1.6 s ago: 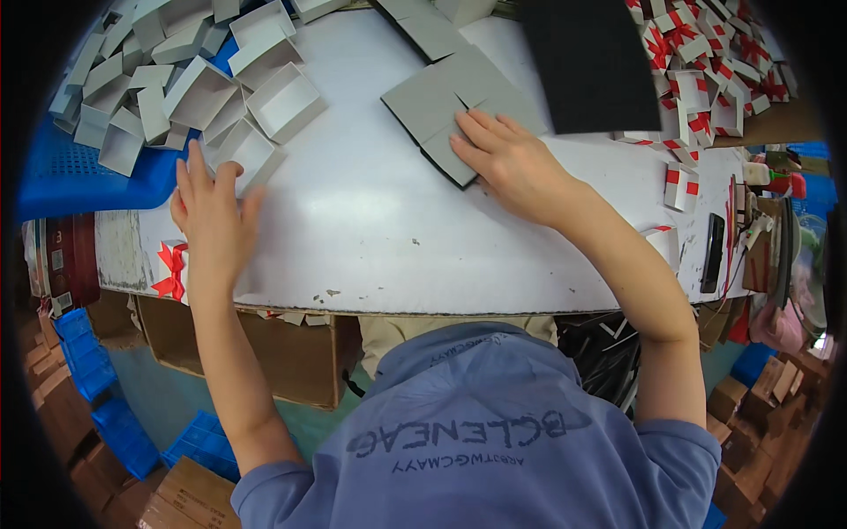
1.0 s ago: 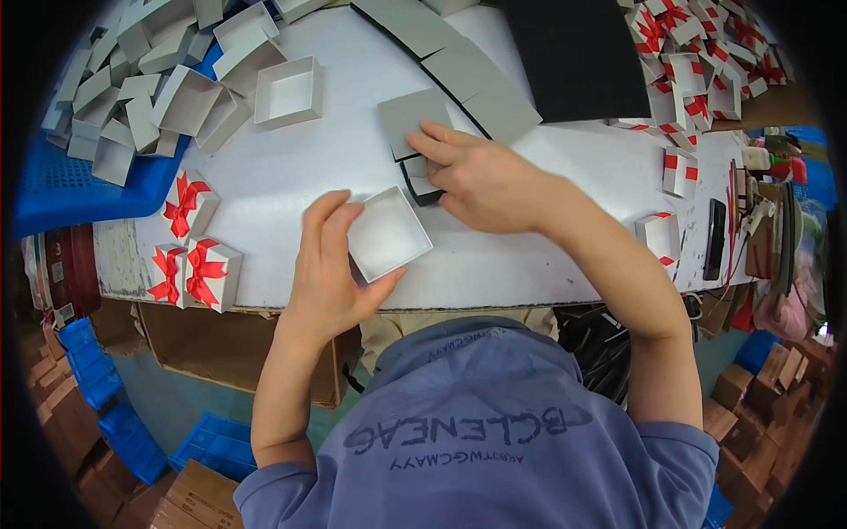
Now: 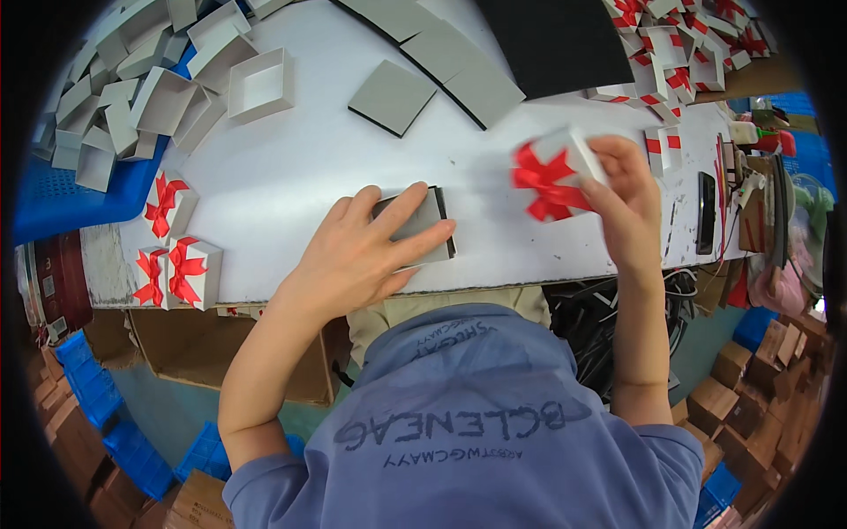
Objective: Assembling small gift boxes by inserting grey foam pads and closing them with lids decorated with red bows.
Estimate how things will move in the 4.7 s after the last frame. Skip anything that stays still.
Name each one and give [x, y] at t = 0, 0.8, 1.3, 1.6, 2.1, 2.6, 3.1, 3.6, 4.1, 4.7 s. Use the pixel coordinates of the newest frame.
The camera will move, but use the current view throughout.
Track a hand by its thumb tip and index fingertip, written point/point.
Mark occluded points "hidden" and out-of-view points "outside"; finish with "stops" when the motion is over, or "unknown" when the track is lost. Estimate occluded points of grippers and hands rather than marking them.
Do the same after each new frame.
white lid with red bow: [556, 176] [387, 226] [218, 222] stops
white box base: [261, 85] [261, 85] [280, 65] [393, 131] [416, 130] [383, 95] [358, 176] stops
large cardboard carton: [212, 354] [212, 354] [212, 354] [212, 354] [212, 354] [212, 354] [212, 354] [233, 341] [223, 327] [223, 327]
left hand: [396, 276]/[434, 233] [394, 263]/[380, 175] [316, 109]/[289, 81] [421, 176]/[370, 96] [450, 167]/[447, 138] [443, 142]/[442, 117] [331, 267]/[298, 264] [337, 310]/[339, 306] [161, 195]/[163, 185] [136, 307]/[146, 298]
right hand: [583, 182]/[584, 143] [422, 178]/[405, 154] [429, 111]/[423, 98] [435, 161]/[402, 161] [531, 12]/outside outside [361, 220]/[302, 228] [296, 257]/[252, 268] [307, 265]/[274, 273] [304, 257]/[272, 265]

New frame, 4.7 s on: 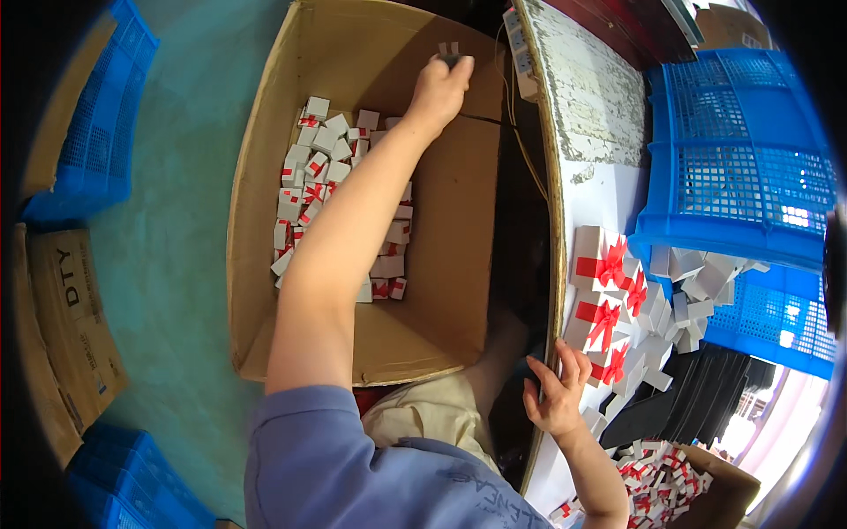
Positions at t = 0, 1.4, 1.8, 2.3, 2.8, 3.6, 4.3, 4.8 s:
white box base: [593, 423] [593, 423] [593, 423] [593, 423] [593, 423] [593, 423] [574, 460] hidden
grey foam pad: hidden hidden hidden hidden [593, 436] [593, 436] [576, 464] hidden
white lid with red bow: hidden hidden hidden hidden [599, 480] [599, 480] [597, 473] [580, 471]
black power plug: [449, 57] [512, 15] [505, 6] [491, 13] hidden hidden hidden hidden
left hand: [466, 57]/[460, 73] [500, 17]/[505, 7] [505, 12]/[504, 2] [492, 17]/outside [443, 404]/[454, 400] [405, 412]/[401, 408] [535, 455]/[586, 440] [534, 454]/[582, 447]
right hand: [532, 386]/[533, 362] [528, 400]/[527, 377] [520, 407]/[521, 380] [511, 401]/[513, 373] [476, 469]/[480, 456] [468, 509]/[464, 504] [593, 462]/[589, 452] [563, 456]/[585, 444]

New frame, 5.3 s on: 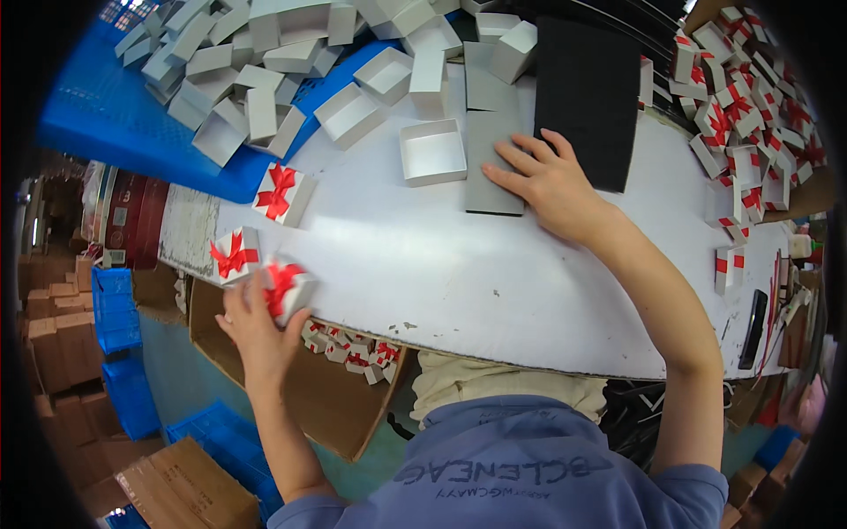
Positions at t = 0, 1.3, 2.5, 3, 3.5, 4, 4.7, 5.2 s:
white box base: [433, 151] [520, 267] hidden hidden hidden hidden hidden hidden
grey foam pad: [494, 189] [513, 267] hidden hidden hidden hidden hidden hidden
white lid with red bow: [728, 268] [729, 269] [338, 240] [338, 240] [338, 240] [338, 240] [277, 274] hidden
white box base: hidden hidden [411, 88] [505, 265] [548, 271] hidden hidden hidden
grey foam pad: [492, 135] [492, 135] [475, 171] [516, 254] [551, 272] hidden hidden hidden
white lid with red bow: hidden [725, 204] [725, 204] [725, 204] [614, 230] [573, 279] [315, 246] [308, 239]
large black and grey foam sheet: [586, 103] [586, 103] [586, 103] [586, 103] [586, 103] [586, 103] [677, 102] [617, 206]
white box base: hidden [353, 113] [353, 113] [353, 113] [353, 113] [353, 113] [353, 113] [425, 183]
left hand: [312, 306]/[270, 265] [494, 309]/[528, 280] [384, 120]/[393, 106] [507, 302]/[515, 235] [526, 312]/[548, 235] [537, 306]/[582, 242] [346, 234]/[313, 176] [411, 216]/[406, 191]
right hand: [533, 181]/[493, 168] [701, 288]/[710, 280] [508, 173]/[487, 163] [523, 302]/[505, 283] [631, 251]/[634, 217] [567, 314]/[549, 294] [691, 111]/[698, 90] [637, 260]/[625, 220]

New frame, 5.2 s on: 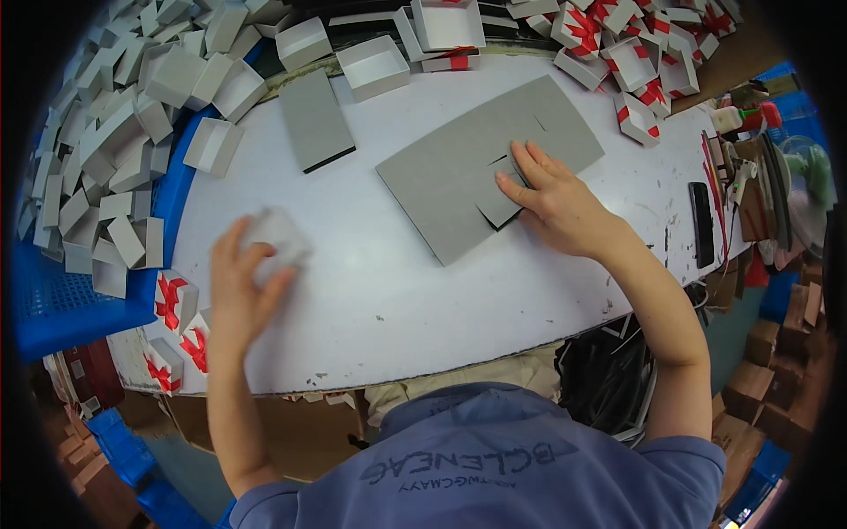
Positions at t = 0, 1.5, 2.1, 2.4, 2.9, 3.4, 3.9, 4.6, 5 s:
large black and grey foam sheet: [487, 165] [501, 102] stops
white box base: [275, 241] [345, 286] [366, 264] [366, 271] [366, 272] hidden hidden hidden hidden
grey foam pad: hidden [430, 244] [410, 263] [372, 266] [372, 271] hidden hidden hidden hidden
white lid with red bow: [447, 22] [447, 22] [447, 22] [447, 22] [371, 167] [364, 278] [227, 325] stops
white box base: [213, 145] [213, 145] [213, 145] [213, 145] [213, 145] [213, 145] [220, 152] [322, 274] [358, 275]
grey foam pad: [323, 142] [323, 142] [323, 142] [323, 142] [323, 142] [323, 142] [328, 177] [325, 272] hidden
white lid with red bow: hidden hidden hidden hidden [413, 31] [413, 31] [413, 31] [419, 26] [360, 238]
left hand: [282, 272]/[267, 252] [361, 312]/[327, 254] [394, 299]/[337, 221] [395, 321]/[386, 263] [374, 315]/[383, 264] [360, 313]/[339, 239] [235, 184]/[212, 170] [329, 318]/[344, 282] [371, 288]/[316, 211]
right hand: [532, 211]/[501, 178] [460, 258]/[447, 233] [460, 278]/[441, 270] [416, 152]/[409, 130] [402, 127]/[395, 125] [372, 251]/[360, 224] [358, 168]/[364, 161] [460, 50]/[446, 42] [349, 215]/[343, 215]

